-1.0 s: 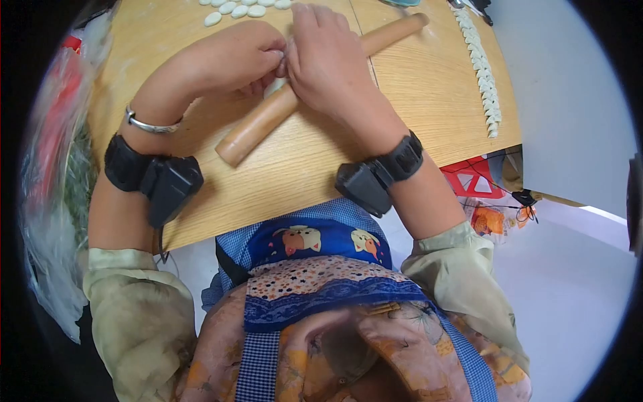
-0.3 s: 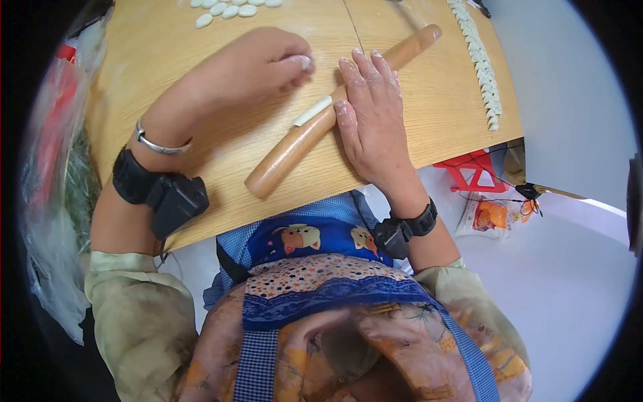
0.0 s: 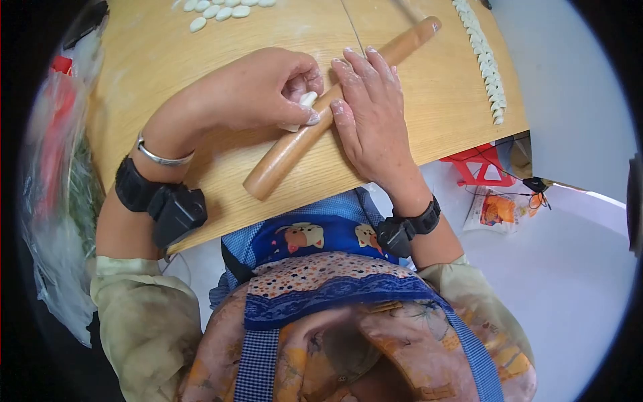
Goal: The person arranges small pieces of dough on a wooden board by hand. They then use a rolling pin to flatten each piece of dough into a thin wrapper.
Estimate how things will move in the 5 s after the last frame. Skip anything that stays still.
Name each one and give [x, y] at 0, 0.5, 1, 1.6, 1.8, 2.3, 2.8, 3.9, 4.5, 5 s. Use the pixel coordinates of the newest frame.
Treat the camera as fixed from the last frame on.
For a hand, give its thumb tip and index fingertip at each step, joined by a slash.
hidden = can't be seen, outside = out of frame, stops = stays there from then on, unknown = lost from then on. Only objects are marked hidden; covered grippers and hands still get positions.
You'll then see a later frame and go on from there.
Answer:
wooden rolling pin: [341, 95] [341, 95] [340, 95] [339, 96] [339, 95] [340, 95] [338, 96] [335, 96] [315, 78] [337, 96]
round white dough wrapper: [302, 109] [297, 109] [283, 94] [267, 105] [266, 105] [278, 96] [277, 95] [272, 95] [268, 94] [276, 94]
left hand: [306, 111]/[310, 95] [290, 98]/[287, 91] [273, 91]/[292, 77] [265, 89]/[274, 76] [262, 90]/[269, 79] [263, 83]/[264, 72] [270, 82]/[271, 71] [259, 79]/[250, 79] [265, 80]/[250, 77] [276, 85]/[275, 74]
right hand: [335, 105]/[338, 66] [332, 104]/[336, 68] [331, 104]/[335, 70] [333, 105]/[335, 70] [332, 103]/[335, 70] [333, 105]/[335, 71] [332, 105]/[335, 70] [322, 105]/[333, 57] [287, 62]/[295, 27] [329, 108]/[339, 59]

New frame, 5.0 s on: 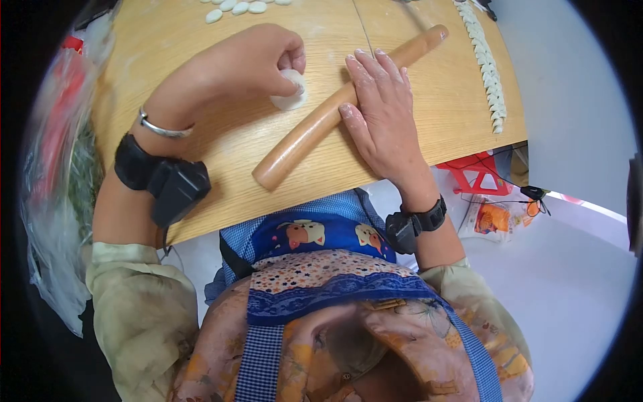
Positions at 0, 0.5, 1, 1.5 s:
wooden rolling pin: [349, 96] [346, 94] [316, 67] [346, 98]
round white dough wrapper: [289, 90] [278, 93] [268, 80] [276, 91]
left hand: [290, 81]/[289, 70] [274, 80]/[265, 79] [267, 75]/[257, 77] [265, 75]/[258, 76]
right hand: [340, 107]/[352, 61] [334, 101]/[347, 58] [284, 39]/[297, 12] [337, 105]/[352, 62]

